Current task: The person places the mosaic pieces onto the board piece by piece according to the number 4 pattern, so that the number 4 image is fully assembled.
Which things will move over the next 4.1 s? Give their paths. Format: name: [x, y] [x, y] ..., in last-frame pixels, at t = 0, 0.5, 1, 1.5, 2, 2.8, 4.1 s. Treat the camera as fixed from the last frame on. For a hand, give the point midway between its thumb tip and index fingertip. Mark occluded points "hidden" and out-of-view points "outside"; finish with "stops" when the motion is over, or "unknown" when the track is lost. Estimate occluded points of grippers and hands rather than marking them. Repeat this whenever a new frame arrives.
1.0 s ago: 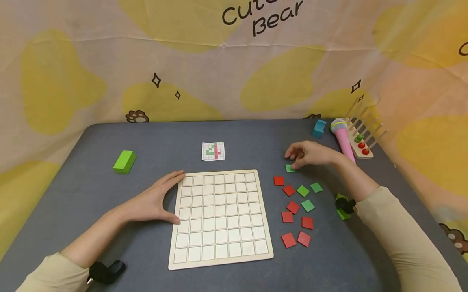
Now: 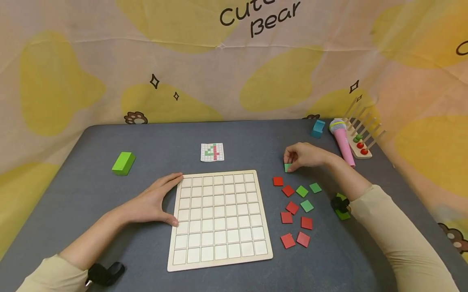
mint green square tile: [288, 168] [279, 162] [253, 164] [236, 170] [230, 176] [229, 179] [229, 179]
right hand: [285, 167] [274, 161] [248, 162] [232, 168] [225, 174] [225, 176] [262, 164]

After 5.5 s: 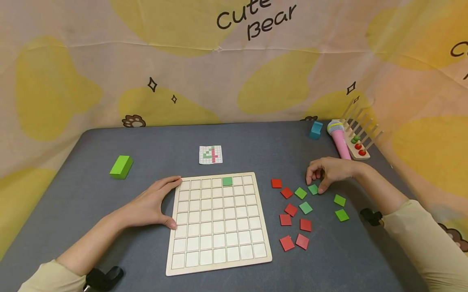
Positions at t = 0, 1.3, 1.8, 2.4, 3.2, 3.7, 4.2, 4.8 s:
mint green square tile: [314, 189] [306, 180] [284, 171] [256, 172] [222, 180] [215, 188] [217, 192] [217, 192]
right hand: [312, 189] [304, 178] [281, 169] [252, 171] [218, 178] [212, 184] [214, 189] [215, 190]

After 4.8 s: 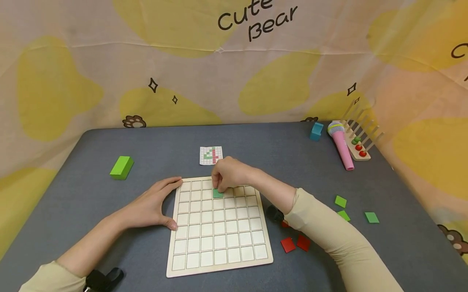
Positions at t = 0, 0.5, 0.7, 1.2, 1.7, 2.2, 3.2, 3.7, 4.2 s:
lime green square tile: [301, 194] [301, 194] [301, 194] [301, 194] [301, 194] [301, 194] [301, 191] [292, 182] [265, 176]
right hand: [215, 190] [234, 176] [251, 169] [285, 175] [300, 189] [300, 193] [300, 189] [289, 180] [261, 175]

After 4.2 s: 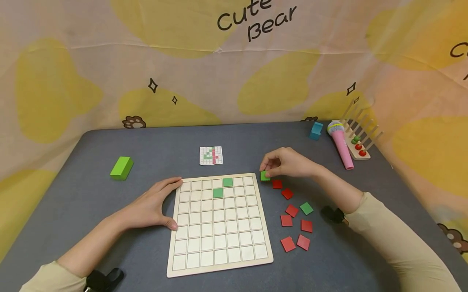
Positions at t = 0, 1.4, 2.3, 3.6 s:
lime green square tile: [265, 176] [201, 188] [207, 204] [207, 205]
right hand: [261, 175] [198, 185] [202, 201] [223, 182]

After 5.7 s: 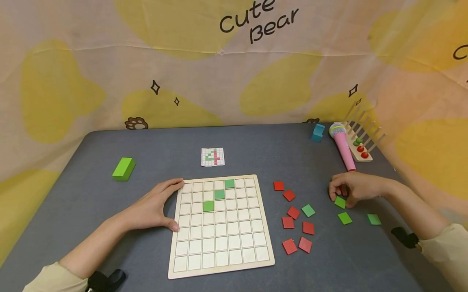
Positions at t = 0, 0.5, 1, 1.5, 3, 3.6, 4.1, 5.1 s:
lime green square tile: [340, 202] [337, 198] [331, 195] [304, 184] [184, 199] [195, 215] [196, 219] [197, 220]
right hand: [339, 206] [336, 201] [329, 197] [302, 184] [182, 196] [192, 212] [192, 216] [192, 217]

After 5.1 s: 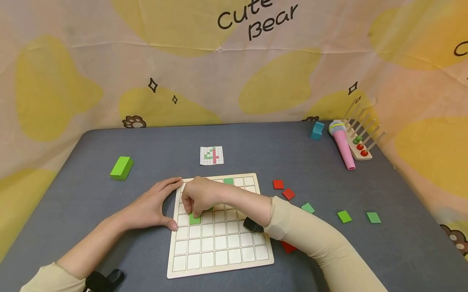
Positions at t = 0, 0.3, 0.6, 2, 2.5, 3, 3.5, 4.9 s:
mint green square tile: [308, 208] [308, 208] [308, 208] [308, 208] [308, 208] [308, 209] [307, 205] [201, 199]
right hand: [191, 217] [190, 209] [203, 194] [306, 198] [305, 207] [306, 210] [306, 205] [199, 199]

